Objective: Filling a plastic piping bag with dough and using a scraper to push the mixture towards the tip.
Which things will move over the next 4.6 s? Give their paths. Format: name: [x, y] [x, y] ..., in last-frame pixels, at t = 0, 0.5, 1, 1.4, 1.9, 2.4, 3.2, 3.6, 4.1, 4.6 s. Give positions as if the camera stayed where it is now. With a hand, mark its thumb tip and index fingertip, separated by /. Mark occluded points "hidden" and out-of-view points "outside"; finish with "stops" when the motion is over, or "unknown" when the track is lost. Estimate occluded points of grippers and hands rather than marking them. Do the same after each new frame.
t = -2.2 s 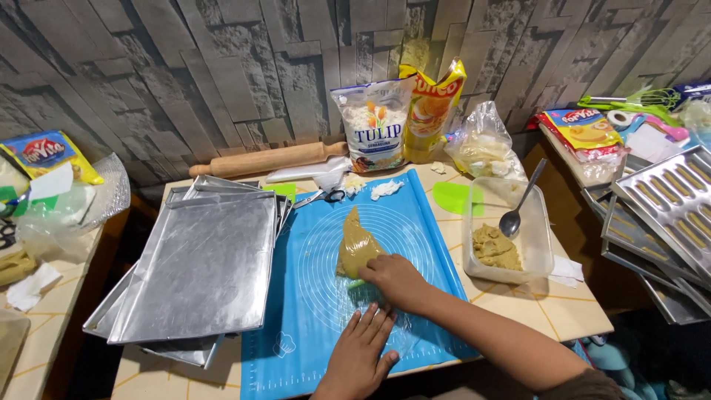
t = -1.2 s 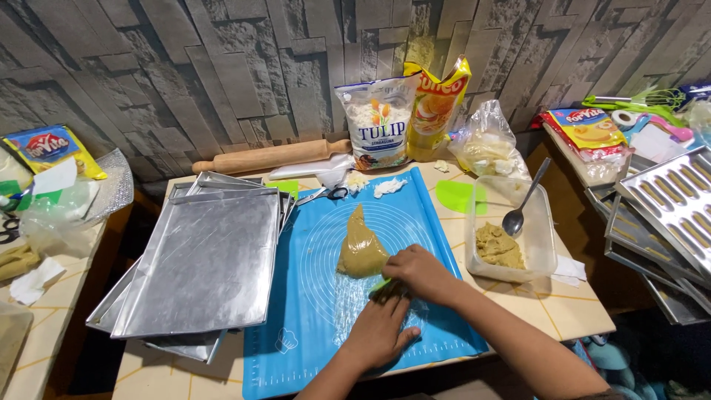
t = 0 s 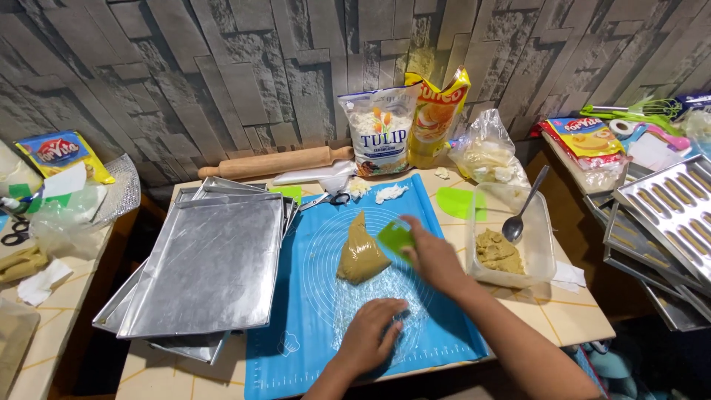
dough-filled plastic piping bag: [361, 254] [361, 255] [361, 253] [363, 254] [366, 266] [369, 277] [374, 285] [380, 274] [385, 257] [386, 250]
green plastic dough scraper: [397, 238] [413, 208] [439, 223] stops
left hand: [399, 324]/[408, 306] [350, 294]/[325, 274] [355, 286]/[337, 272] [353, 288]/[343, 268] [350, 284]/[365, 284] [370, 297]/[368, 298] [376, 335]/[375, 324] [379, 342]/[381, 322] [386, 341]/[389, 322] [388, 346]/[386, 348]
right hand: [403, 252]/[398, 220] [392, 241]/[398, 219] [393, 246]/[408, 233] [390, 270]/[390, 271] [376, 291]/[378, 288] [378, 316]/[374, 307] [368, 302]/[352, 306] [361, 305]/[370, 302] [368, 297]/[361, 274] [370, 290]/[364, 262]

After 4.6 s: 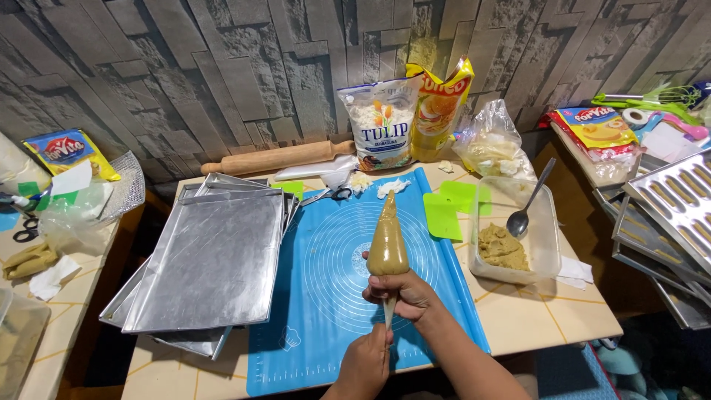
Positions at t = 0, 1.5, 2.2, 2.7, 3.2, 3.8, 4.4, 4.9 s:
dough-filled plastic piping bag: [388, 243] [379, 245] [372, 244] [371, 248] [370, 246] [371, 249] [366, 281] [346, 261]
left hand: [389, 340]/[388, 342] [377, 301]/[385, 289] [374, 305]/[384, 318] [382, 311]/[385, 294] [382, 312]/[386, 302] [384, 314]/[389, 303] [359, 263]/[369, 268] [363, 253]/[336, 251]
right hand: [371, 284]/[365, 256] [375, 286]/[376, 284] [375, 272]/[362, 282] [371, 281]/[372, 285] [362, 278]/[365, 289] [370, 271]/[372, 282] [374, 307]/[376, 302] [386, 284]/[386, 281]

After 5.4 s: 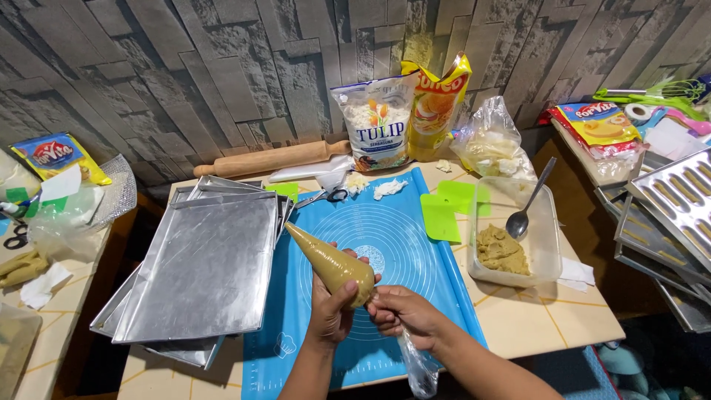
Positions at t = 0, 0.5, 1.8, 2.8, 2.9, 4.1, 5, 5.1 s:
dough-filled plastic piping bag: [337, 268] [344, 294] [339, 329] [329, 343] [328, 341] [328, 337] [321, 338] [319, 338]
crumpled white tissue: [390, 189] [390, 189] [390, 189] [383, 190] [381, 192] [382, 283] [392, 194] [384, 194]
left hand: [353, 285]/[333, 247] [342, 311]/[350, 269] [333, 336]/[353, 311] [341, 352]/[346, 324] [340, 349]/[346, 322] [337, 342]/[342, 315] [335, 343]/[338, 318] [333, 343]/[336, 318]
right hand: [369, 299]/[373, 311] [361, 318]/[371, 330] [371, 328]/[376, 326] [394, 190]/[389, 181] [389, 187]/[391, 189] [390, 278]/[386, 276] [405, 194]/[401, 196] [396, 195]/[392, 195]

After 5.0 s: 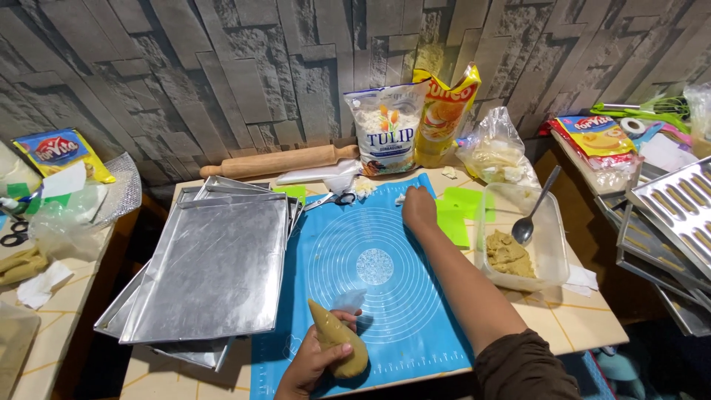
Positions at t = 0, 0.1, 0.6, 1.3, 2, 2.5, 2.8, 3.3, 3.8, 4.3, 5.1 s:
dough-filled plastic piping bag: [338, 341] [336, 341] [333, 339] [335, 340] [334, 340] [333, 340] [332, 341] [333, 343] [332, 343] [316, 341] [323, 341]
crumpled white tissue: [400, 200] [392, 200] [346, 216] [306, 252] [300, 225] [294, 250] [290, 268] [347, 231] [328, 231] [323, 291] [364, 258]
left hand: [352, 346]/[354, 321] [351, 345]/[352, 321] [346, 341]/[348, 320] [347, 342]/[350, 323] [346, 345]/[348, 324] [344, 345]/[349, 325] [343, 347]/[346, 326] [345, 349]/[346, 326] [345, 349]/[347, 327] [326, 342]/[319, 321] [334, 341]/[329, 320]
right hand: [413, 200]/[409, 203] [403, 202]/[399, 202] [349, 218]/[348, 215] [308, 263]/[306, 250] [302, 228]/[302, 228] [291, 245]/[287, 244] [302, 271]/[291, 274] [354, 229]/[348, 228] [334, 230]/[330, 228] [325, 297]/[320, 288] [363, 257]/[363, 255]

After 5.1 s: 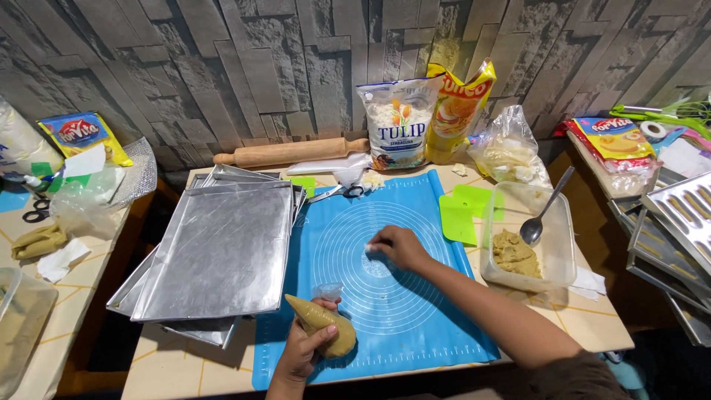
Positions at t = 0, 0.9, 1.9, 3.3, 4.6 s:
crumpled white tissue: [369, 248] [364, 305] hidden hidden hidden
right hand: [369, 249]/[369, 246] [366, 303]/[362, 303] [383, 312]/[379, 309] [397, 341]/[395, 313] [396, 369]/[389, 356]

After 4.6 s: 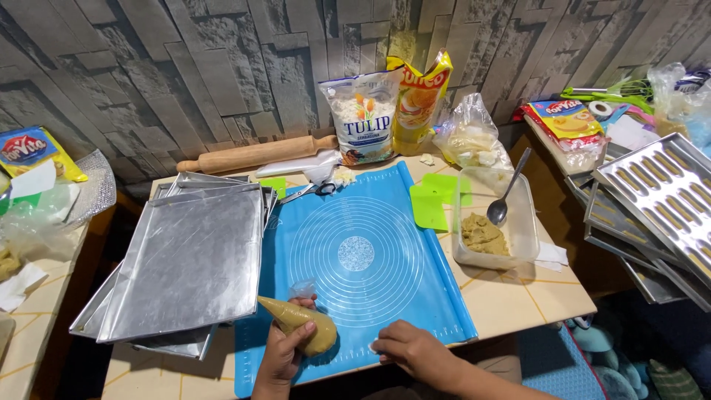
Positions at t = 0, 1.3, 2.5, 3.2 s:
dough-filled plastic piping bag: [303, 327] [308, 319] [404, 171] [405, 163]
left hand: [313, 324]/[309, 303] [319, 318]/[301, 293] [400, 184]/[396, 163] [401, 176]/[394, 146]
right hand: [379, 357]/[371, 346] [423, 153]/[418, 154] [400, 267]/[384, 267] [409, 257]/[382, 242]

